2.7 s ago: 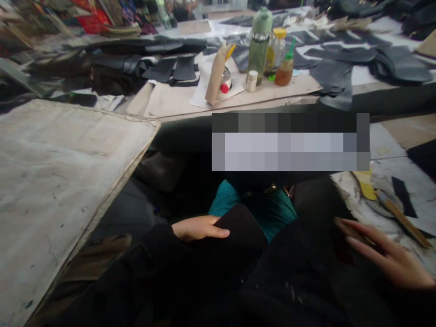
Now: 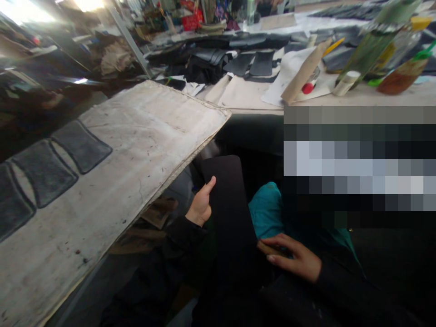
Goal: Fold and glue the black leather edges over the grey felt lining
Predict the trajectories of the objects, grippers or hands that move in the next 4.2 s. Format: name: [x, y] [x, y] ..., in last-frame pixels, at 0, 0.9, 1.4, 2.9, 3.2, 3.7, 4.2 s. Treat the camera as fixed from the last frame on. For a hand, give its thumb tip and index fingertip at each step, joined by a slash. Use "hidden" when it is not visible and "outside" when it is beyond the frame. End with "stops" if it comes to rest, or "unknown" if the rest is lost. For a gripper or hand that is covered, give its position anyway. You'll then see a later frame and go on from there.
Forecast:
black panel with grey felt backing: [232, 218] [238, 216] [238, 213] [240, 216] [247, 215] [235, 212] [235, 216]
small brown rubber block: [269, 249] [235, 187] [252, 165] [271, 158] [285, 153] [270, 151] [260, 159]
left hand: [216, 178]/[223, 174] [207, 169]/[234, 171] [227, 179]/[229, 170] [231, 188]/[230, 176] [239, 188]/[241, 180] [225, 186]/[224, 174] [228, 188]/[229, 177]
right hand: [269, 256]/[262, 241] [237, 203]/[230, 186] [252, 176]/[248, 156] [269, 163]/[262, 152] [291, 161]/[280, 150] [268, 165]/[258, 157] [261, 165]/[258, 148]

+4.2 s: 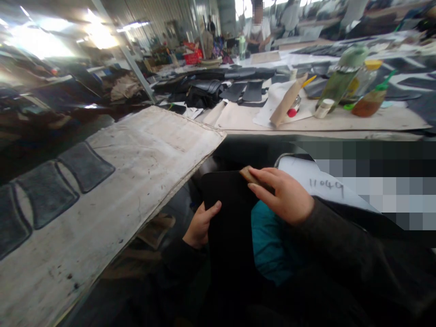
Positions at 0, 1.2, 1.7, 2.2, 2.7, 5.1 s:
black panel with grey felt backing: [230, 232] [232, 224] [239, 231] [221, 213] [218, 191] outside
small brown rubber block: [251, 176] [266, 254] [274, 249] [269, 250] [276, 223] hidden
left hand: [223, 203]/[224, 193] [212, 188]/[219, 182] [198, 190]/[223, 186] [188, 189]/[214, 180] [218, 195]/[217, 187] [359, 283]/[363, 270]
right hand: [251, 182]/[249, 166] [272, 244]/[261, 255] [280, 240]/[270, 246] [274, 238]/[265, 248] [284, 219]/[272, 218] outside/[435, 269]

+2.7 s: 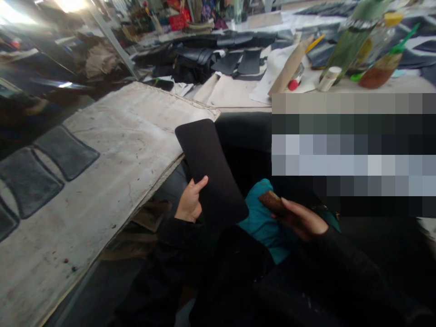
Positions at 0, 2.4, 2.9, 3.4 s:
black panel with grey felt backing: [213, 174] outside outside outside
left hand: [212, 178]/[211, 169] [355, 257]/[359, 244] [275, 143]/[262, 155] [289, 141]/[270, 157]
right hand: [280, 199]/[268, 199] outside/[435, 241] unknown

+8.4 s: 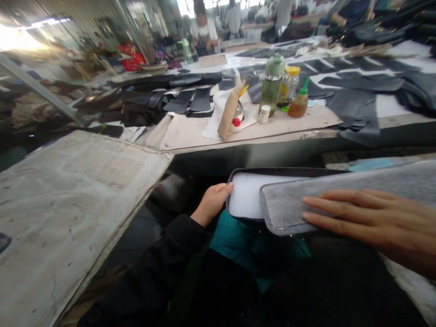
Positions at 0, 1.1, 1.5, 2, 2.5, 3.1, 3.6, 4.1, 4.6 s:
black panel with grey felt backing: hidden [322, 192] [318, 196] [313, 198] [315, 196] [317, 196] [309, 192] [316, 198] [319, 199]
black leather bag with white base: [300, 213] [314, 213] [313, 213] [307, 212] [309, 213] [311, 212] [304, 206] [314, 212] [316, 214]
left hand: [235, 185]/[224, 198] [231, 182]/[232, 195] [232, 183]/[231, 196] [231, 183]/[227, 197] [221, 179]/[225, 198] [228, 193]/[228, 191] [232, 193]/[234, 196] [232, 198]/[235, 193] [233, 202]/[235, 188]

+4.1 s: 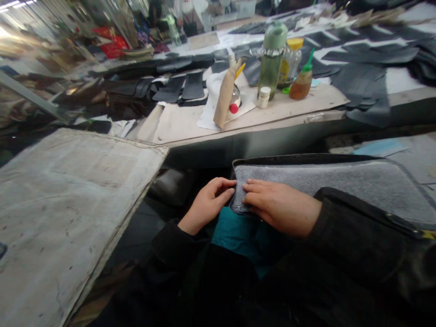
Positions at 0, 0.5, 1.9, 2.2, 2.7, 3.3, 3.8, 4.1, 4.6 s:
black panel with grey felt backing: [327, 186] [330, 187] [331, 193] [331, 187] [335, 179] [338, 178] [324, 179] [309, 181] [311, 179]
black leather bag with white base: [324, 202] [327, 203] [321, 218] [324, 219] [306, 201] [326, 200] [312, 198] [305, 197] [301, 193]
left hand: [234, 191]/[237, 185] [235, 195]/[236, 180] [238, 180]/[239, 180] [261, 175]/[258, 175] [387, 208]/[435, 193] [373, 208]/[434, 191] [384, 205]/[425, 191] [382, 208]/[398, 203] [381, 211]/[391, 203]
right hand: [252, 206]/[249, 207] [252, 207]/[249, 207] [426, 188]/[402, 170] outside [403, 200]/[409, 202] outside/[435, 182] unknown

